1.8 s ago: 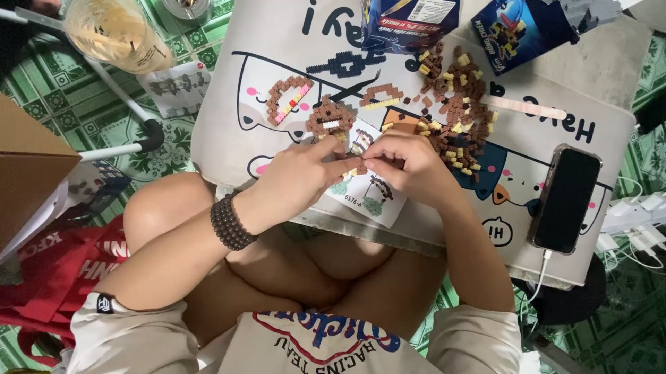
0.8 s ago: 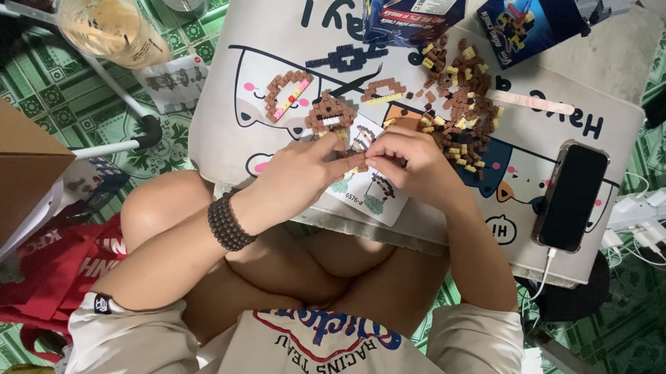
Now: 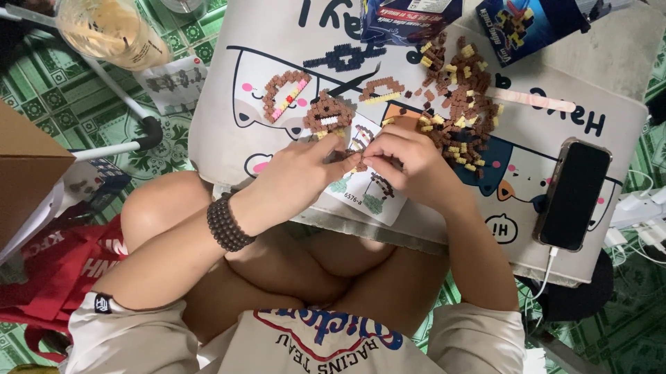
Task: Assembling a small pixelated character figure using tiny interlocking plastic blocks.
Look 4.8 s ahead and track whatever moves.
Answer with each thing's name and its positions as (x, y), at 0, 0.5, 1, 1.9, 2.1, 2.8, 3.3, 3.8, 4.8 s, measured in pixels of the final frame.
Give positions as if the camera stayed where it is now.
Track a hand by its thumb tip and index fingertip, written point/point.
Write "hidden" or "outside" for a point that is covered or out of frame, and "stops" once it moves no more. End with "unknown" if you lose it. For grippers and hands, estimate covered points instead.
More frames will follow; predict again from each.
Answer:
small brown block layer with white and yellow front: (354, 161) (355, 163) (355, 163) (358, 165) (361, 159) (355, 156) (380, 114) (354, 178) (337, 166)
left hand: (333, 169)/(353, 165) (332, 168)/(354, 165) (343, 167)/(351, 160) (351, 171)/(351, 158) (355, 174)/(353, 157) (344, 153)/(352, 123) (345, 170)/(349, 168) (332, 155)/(333, 153) (319, 175)/(321, 162)
right hand: (370, 158)/(369, 161) (371, 157)/(371, 162) (370, 158)/(367, 163) (372, 162)/(368, 162) (376, 147)/(366, 148) (372, 156)/(361, 148) (397, 122)/(390, 112) (373, 173)/(368, 172) (401, 124)/(401, 129)

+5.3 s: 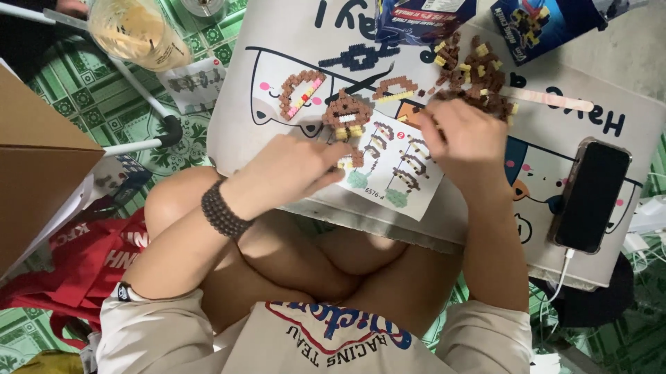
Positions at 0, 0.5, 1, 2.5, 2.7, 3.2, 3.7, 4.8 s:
small brown block layer with white and yellow front: (349, 160) (353, 159) (352, 156) (356, 138) (352, 135) (347, 135) stops
brown block figure body with yellow feet: (348, 113) (348, 113) (350, 122) (346, 148) stops
white instruction sheet marked 6576-4: (393, 168) (383, 171) (376, 171) (369, 165) stops
left hand: (341, 177)/(341, 163) (348, 145)/(353, 126) (348, 138)/(355, 101) (340, 147)/(347, 133) (333, 142)/(345, 130) (324, 139)/(338, 131) (332, 135)/(334, 133) (327, 135)/(327, 134)
right hand: (421, 113)/(427, 114) (377, 166)/(385, 151) (366, 166)/(357, 148) (378, 152)/(362, 126) (379, 148)/(362, 125) (367, 146)/(356, 134) (365, 142)/(354, 132) (360, 144)/(353, 140)

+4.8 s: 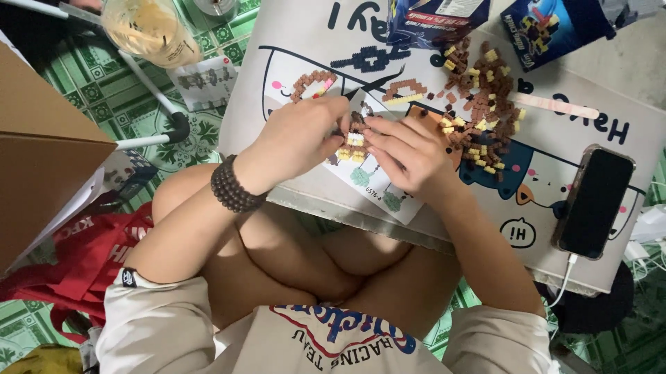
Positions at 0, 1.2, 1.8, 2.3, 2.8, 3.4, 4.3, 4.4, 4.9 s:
small brown block layer with white and yellow front: (355, 135) (355, 134) (363, 130) (370, 134) (379, 146) (388, 160) (386, 147) (392, 145) (383, 141)
brown block figure body with yellow feet: (353, 145) (353, 145) (366, 136) (371, 141) (380, 152) (389, 164) (386, 156) (389, 157) (381, 152)
left hand: (337, 135)/(337, 134) (352, 139)/(347, 125) (366, 145)/(380, 105) (364, 156)/(375, 117) (375, 164)/(392, 130) (388, 176)/(402, 140) (378, 167)/(384, 124) (374, 157)/(383, 115) (363, 138)/(377, 127)
right hand: (370, 145)/(363, 140) (366, 144)/(365, 136) (375, 149)/(381, 124) (378, 159)/(382, 128) (388, 163)/(397, 129) (394, 170)/(403, 147) (403, 167)/(401, 128) (413, 163)/(411, 124) (408, 173)/(395, 129)

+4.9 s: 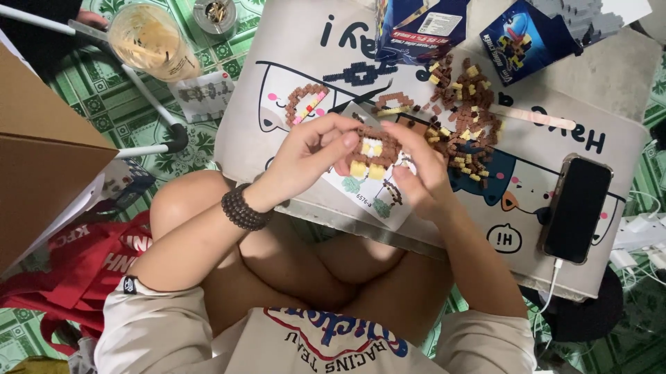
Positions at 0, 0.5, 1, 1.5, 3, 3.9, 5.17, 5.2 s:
small brown block layer with white and yellow front: (374, 143) (381, 149) (375, 166) (379, 173) hidden hidden hidden hidden
brown block figure body with yellow feet: (371, 154) (381, 160) (375, 177) (378, 187) (370, 160) (376, 167) (362, 160) (362, 160)
brown block ring with yellow edge: (393, 104) (393, 104) (393, 104) (393, 104) (393, 104) (392, 104) (362, 147) (362, 147)
white instruction sheet marked 6576-4: (367, 173) (367, 173) (367, 173) (367, 173) (347, 168) (359, 167) stops
left hand: (354, 140)/(367, 130) (359, 149)/(376, 117) (354, 174)/(371, 159) (359, 187)/(373, 172) (324, 174)/(346, 129) (368, 191)/(381, 139) (350, 170)/(360, 132) (351, 169)/(360, 131)
right hand: (397, 173)/(385, 133) (409, 153)/(389, 141) (403, 168)/(380, 159) (400, 184)/(387, 175) (385, 165)/(375, 152) (405, 109)/(398, 85) (371, 155)/(369, 143) (372, 155)/(368, 142)

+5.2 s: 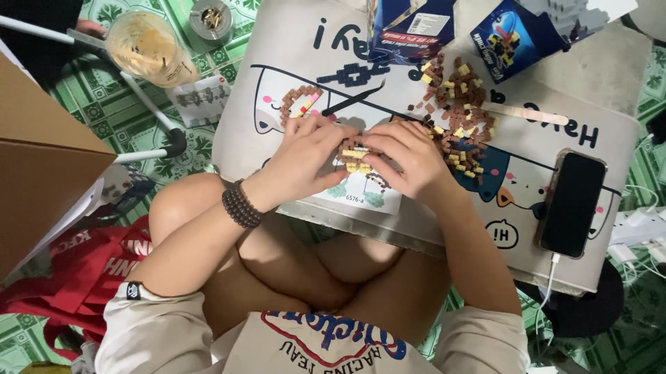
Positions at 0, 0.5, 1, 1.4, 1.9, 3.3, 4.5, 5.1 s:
brown block figure body with yellow feet: (357, 162) (359, 159) (357, 158) (359, 153) (358, 158) (360, 163) (365, 167) (367, 172)
brown block ring with yellow edge: (356, 150) (359, 145) (357, 147) (381, 118) (357, 147) (360, 148) (363, 153) (368, 160)
left hand: (346, 171)/(354, 134) (352, 154)/(356, 138) (341, 143)/(352, 112) (301, 110)/(299, 69) (296, 122)/(300, 79) (365, 161)/(364, 148) (348, 169)/(362, 145) (349, 170)/(360, 151)
right hand: (366, 157)/(362, 144) (366, 156)/(362, 141) (366, 157)/(360, 142) (394, 130)/(390, 107) (367, 156)/(357, 139) (372, 159)/(363, 139) (364, 181)/(370, 143) (390, 167)/(372, 153)

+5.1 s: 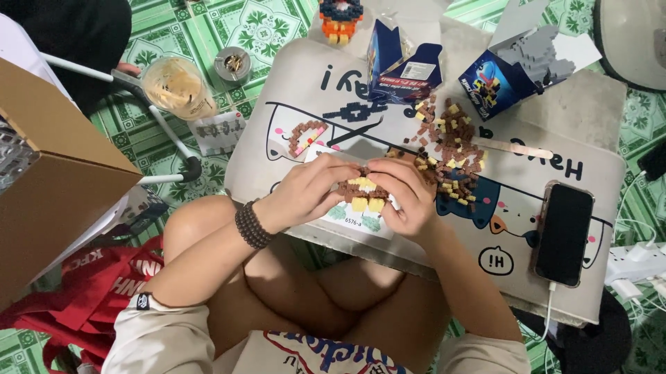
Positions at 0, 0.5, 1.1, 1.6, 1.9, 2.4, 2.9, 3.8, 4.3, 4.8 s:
brown block figure body with yellow feet: (364, 193) (365, 185) (361, 206) (357, 211) (355, 202) (357, 202) (359, 208) (361, 188) (370, 182) (360, 175)
brown block ring with yellow edge: (363, 180) (361, 174) (362, 195) (360, 202) (357, 194) (359, 194) (360, 199) (361, 177) (366, 174) hidden
left hand: (347, 191)/(357, 173) (353, 184)/(358, 166) (344, 192)/(362, 178) (337, 195)/(364, 183) (335, 192)/(356, 177) (340, 192)/(354, 180) (345, 198)/(354, 191) (352, 180)/(347, 173) (355, 188)/(360, 166) (353, 180)/(361, 154)
right hand: (385, 189)/(368, 175) (381, 182)/(362, 165) (372, 193)/(372, 177) (388, 202)/(371, 185) (380, 198)/(376, 192) (370, 196)/(378, 187) (385, 198)/(373, 190) (361, 195)/(366, 165) (358, 195)/(366, 158) (352, 185)/(353, 161)

